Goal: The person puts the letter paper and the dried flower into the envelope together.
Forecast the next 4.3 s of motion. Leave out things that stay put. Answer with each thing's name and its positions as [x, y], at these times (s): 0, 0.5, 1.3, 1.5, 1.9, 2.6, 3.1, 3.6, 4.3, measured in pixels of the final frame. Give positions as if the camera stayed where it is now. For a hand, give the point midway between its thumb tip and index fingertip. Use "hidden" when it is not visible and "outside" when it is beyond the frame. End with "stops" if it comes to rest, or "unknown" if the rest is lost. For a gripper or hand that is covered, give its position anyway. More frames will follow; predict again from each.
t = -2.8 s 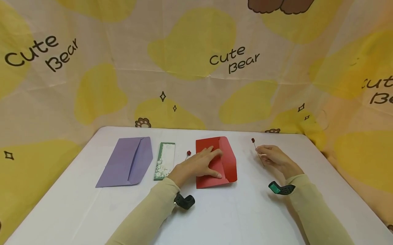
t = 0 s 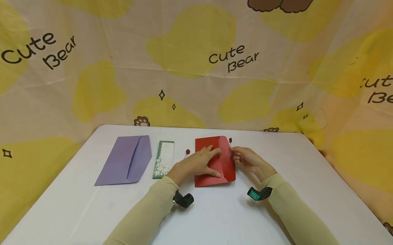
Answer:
dried red flower: [231, 145] [229, 147] [224, 149] [223, 150] [221, 150] [220, 149] hidden hidden hidden
right hand: [229, 150] [227, 151] [223, 154] [222, 154] [221, 155] [218, 156] [217, 156] [220, 155] [222, 152]

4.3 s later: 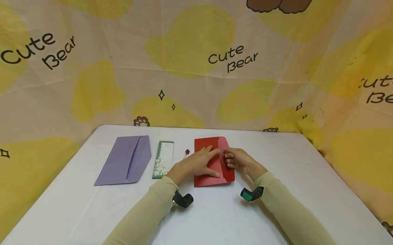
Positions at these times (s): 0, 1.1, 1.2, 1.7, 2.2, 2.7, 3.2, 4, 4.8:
right hand: [221, 152] [227, 144] stops

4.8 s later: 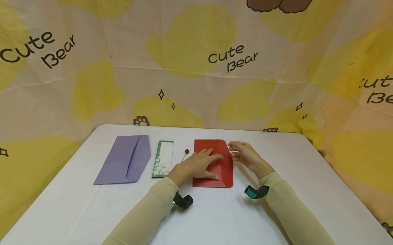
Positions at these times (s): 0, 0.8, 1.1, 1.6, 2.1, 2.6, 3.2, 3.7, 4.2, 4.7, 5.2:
left hand: [219, 169] [219, 165] [218, 163] [218, 160] [213, 156] [199, 156] [187, 157] [172, 157] [156, 157] [139, 155] [123, 155]
right hand: [227, 144] [227, 144] [227, 144] [226, 144] [222, 145] [213, 150] [207, 155] [199, 157] [187, 160] [180, 161] [171, 164]

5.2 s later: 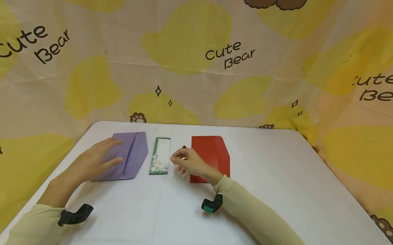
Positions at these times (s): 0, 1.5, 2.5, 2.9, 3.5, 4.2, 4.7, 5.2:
left hand: [119, 152] [127, 150] [128, 162] [126, 159] stops
right hand: [168, 161] [138, 161] [135, 164] [136, 165] [136, 165] [136, 165] [137, 162] [148, 156]

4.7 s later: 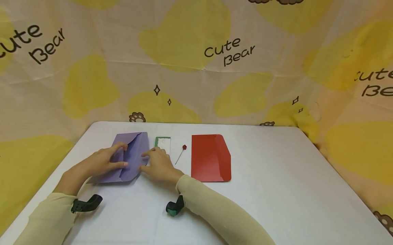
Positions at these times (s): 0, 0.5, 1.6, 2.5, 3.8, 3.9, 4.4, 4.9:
right hand: [136, 162] [147, 156] [160, 165] [158, 165] [163, 157] [163, 155] [159, 151] [156, 153]

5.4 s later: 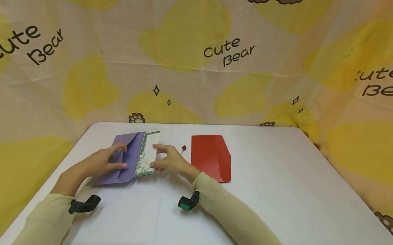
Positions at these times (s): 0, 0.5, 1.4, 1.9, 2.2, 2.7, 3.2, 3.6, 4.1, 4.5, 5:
green and white folded letter paper: [148, 154] [142, 154] [138, 155] [137, 154] [135, 155] [133, 155] [133, 155] [133, 156] [132, 155] [132, 155] [129, 156]
right hand: [148, 156] [143, 155] [137, 156] [137, 156] [134, 157] [132, 157] [133, 157] [134, 155] [135, 153] [133, 153] [130, 154]

